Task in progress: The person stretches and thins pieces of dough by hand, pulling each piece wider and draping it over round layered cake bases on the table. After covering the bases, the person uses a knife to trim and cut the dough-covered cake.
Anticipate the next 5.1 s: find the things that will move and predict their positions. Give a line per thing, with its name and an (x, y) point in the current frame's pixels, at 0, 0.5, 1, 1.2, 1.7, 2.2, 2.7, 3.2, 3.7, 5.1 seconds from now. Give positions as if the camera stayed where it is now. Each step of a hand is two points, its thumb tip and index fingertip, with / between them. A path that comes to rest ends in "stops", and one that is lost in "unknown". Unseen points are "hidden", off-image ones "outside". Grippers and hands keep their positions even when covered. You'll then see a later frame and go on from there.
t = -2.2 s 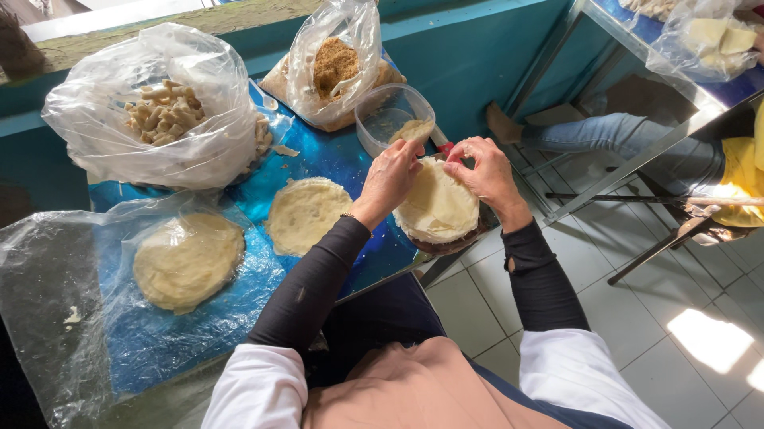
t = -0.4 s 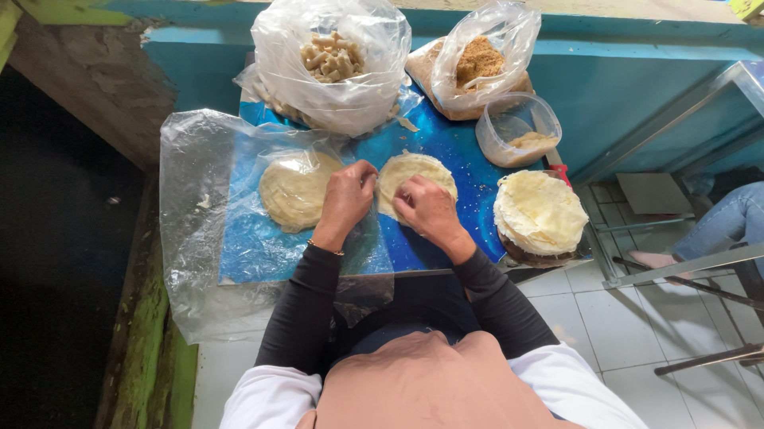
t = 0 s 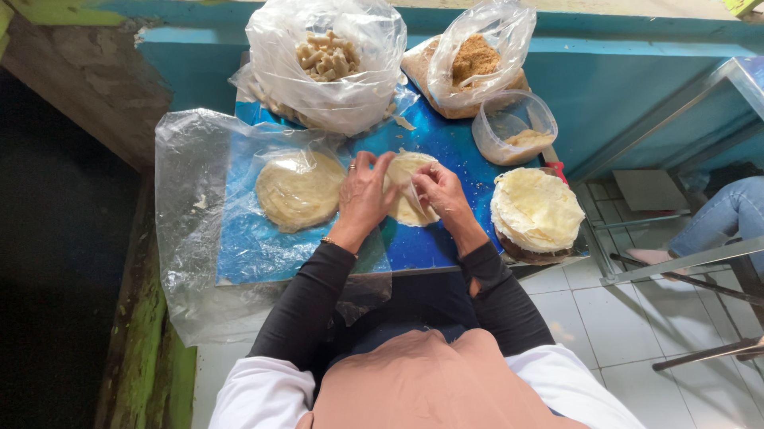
thin round dough wrapper: (411, 186) (413, 185) (439, 136) (464, 122) (576, 112) (528, 197) (543, 202) (542, 212) stops
left hand: (398, 186)/(390, 158) (395, 180)/(392, 158) (399, 192)/(390, 153) (398, 191)/(391, 158) (393, 193)/(389, 169) (389, 194)/(385, 174) (392, 194)/(387, 174) (376, 177)/(373, 169) (370, 171)/(369, 164) (391, 187)/(385, 186)
right hand: (415, 175)/(415, 176) (406, 171)/(410, 165) (436, 103)/(444, 98) (467, 88)/(478, 91) (592, 84)/(585, 88) (515, 198)/(524, 194) (510, 210)/(516, 204) (424, 218)/(430, 203) (389, 197)/(395, 195) (409, 184)/(405, 185)

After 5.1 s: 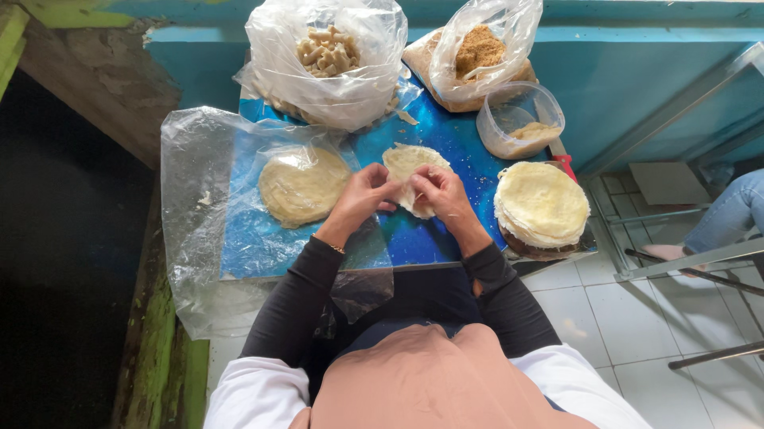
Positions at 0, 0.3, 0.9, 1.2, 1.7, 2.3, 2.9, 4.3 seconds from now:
thin round dough wrapper: (415, 176) (415, 180) (461, 178) (513, 179) (662, 145) (548, 197) stops
thin round dough wrapper: hidden hidden (410, 177) (417, 179) (387, 186) (394, 187) (402, 200) (418, 204)
left hand: (398, 181)/(393, 180) (406, 183)/(402, 180) (383, 174)/(378, 168) (372, 178)/(368, 168) (373, 184)/(369, 175) (380, 183)/(376, 175) (384, 190)/(380, 182) (404, 193)/(411, 192)
right hand: (417, 177)/(413, 178) (420, 164)/(417, 166) (478, 150)/(478, 146) (551, 151)/(551, 150) (661, 109)/(657, 115) (503, 218)/(518, 195) (571, 182)/(564, 184) (420, 205)/(428, 198)

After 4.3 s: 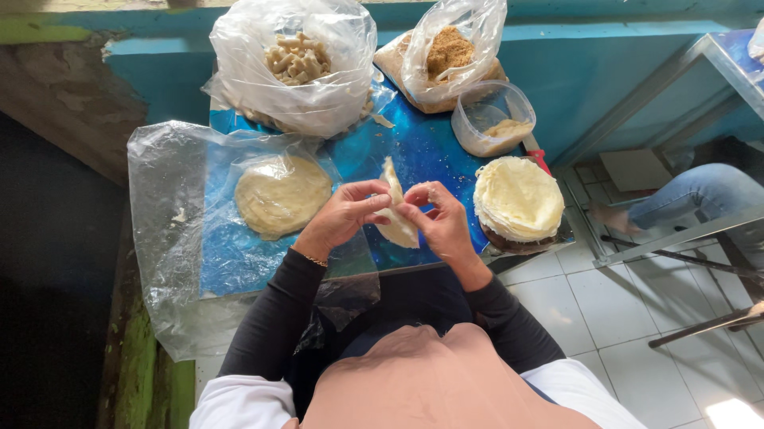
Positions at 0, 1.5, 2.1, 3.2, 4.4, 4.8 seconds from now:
thin round dough wrapper: hidden hidden hidden hidden (403, 206) (435, 195)
thin round dough wrapper: (396, 207) (398, 222) (390, 226) (391, 217) (390, 206) (384, 195)
left hand: (382, 197)/(388, 195) (401, 218)/(399, 213) (399, 219)/(397, 213) (392, 201)/(387, 201) (396, 196)/(402, 181) (365, 186)/(376, 168)
right hand: (398, 208)/(405, 200) (419, 205)/(417, 205) (420, 204)/(411, 211) (421, 202)/(414, 204) (408, 187)/(406, 188) (455, 173)/(460, 173)

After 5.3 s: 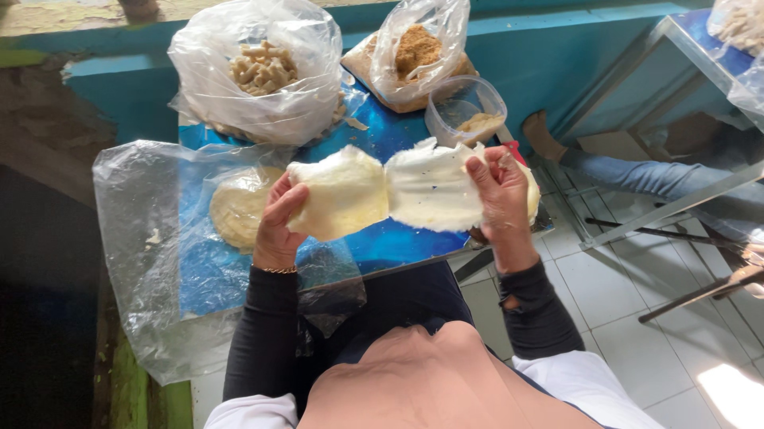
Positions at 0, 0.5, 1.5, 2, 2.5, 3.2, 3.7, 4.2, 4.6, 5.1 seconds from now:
thin round dough wrapper: (436, 187) (550, 135) (496, 188) (492, 184) (490, 184) (491, 189) (502, 186) (502, 186) (502, 186) hidden
thin round dough wrapper: hidden hidden hidden hidden hidden hidden hidden (431, 191) (544, 137) (494, 184)
thin round dough wrapper: (339, 194) (322, 213) (360, 212) (360, 213) (361, 212) (360, 213) (404, 197) (397, 200) (380, 195) (378, 196)
left hand: (310, 195)/(318, 176) (309, 192)/(319, 179) (341, 190)/(352, 185) (344, 188)/(354, 180) (345, 188)/(354, 181) (350, 186)/(360, 179) (387, 174)/(403, 171) (391, 185)/(399, 166) (372, 180)/(380, 160) (371, 181)/(379, 162)
right hand: (473, 160)/(478, 159) (544, 103)/(554, 102) (392, 208)/(394, 193) (477, 201)/(483, 198) (482, 205)/(488, 199) (516, 173)/(525, 170) (440, 193)/(449, 180) (444, 175)/(440, 170) (553, 107)/(551, 107) (493, 200)/(490, 191)

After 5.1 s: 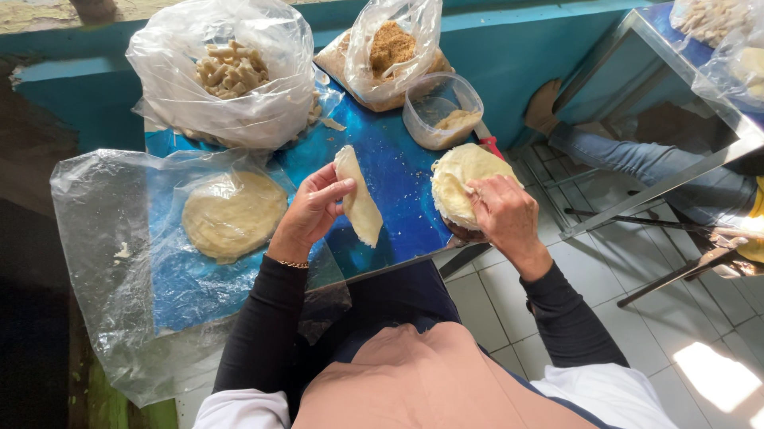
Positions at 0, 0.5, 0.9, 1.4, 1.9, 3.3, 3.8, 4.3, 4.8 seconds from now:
thin round dough wrapper: hidden hidden hidden hidden hidden (381, 204) (382, 208) (407, 183) (424, 178)
thin round dough wrapper: (358, 197) (360, 197) (377, 201) (377, 207) (385, 202) (371, 205) (369, 210) (353, 187) (342, 188)
left hand: (350, 182)/(357, 162) (352, 182)/(361, 166) (357, 177)/(367, 178) (368, 183)/(367, 180) (387, 206)/(388, 199) (373, 186)/(374, 187) (373, 182)/(358, 197) (315, 163)/(329, 171) (291, 162)/(307, 169)
right hand: (472, 196)/(469, 187) (456, 222)/(461, 203) (376, 195)/(385, 185) (371, 201)/(383, 185) (394, 176)/(393, 174) (390, 167)/(386, 172) (389, 169)/(389, 173) (439, 152)/(434, 158) (468, 151)/(462, 152)

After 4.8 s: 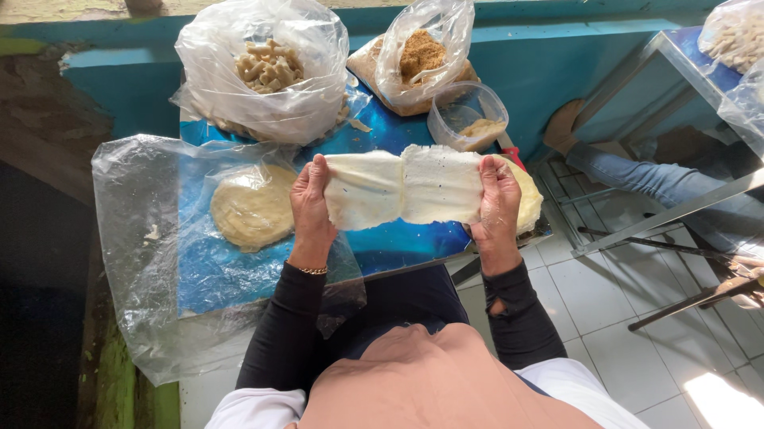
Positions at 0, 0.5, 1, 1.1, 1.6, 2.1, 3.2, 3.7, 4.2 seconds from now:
thin round dough wrapper: (443, 185) (475, 195) (511, 199) (509, 200) (496, 188) (495, 193) (489, 172) hidden hidden
thin round dough wrapper: (363, 189) (334, 198) (335, 201) (335, 203) (338, 204) (339, 205) (498, 220) (486, 204) (485, 202)
left hand: (315, 160)/(330, 169) (305, 166)/(317, 173) (314, 167)/(326, 179) (315, 166)/(327, 180) (315, 169)/(327, 181) (325, 169)/(336, 180) (471, 202)/(466, 197) (466, 177)/(461, 171) (466, 200)/(446, 188)
right hand: (489, 161)/(483, 162) (516, 161)/(500, 157) (539, 162)/(536, 162) (538, 165)/(534, 164) (500, 162)/(505, 158) (465, 217)/(470, 202) (537, 202)/(534, 198) (513, 179)/(515, 177) (528, 197)/(526, 189)

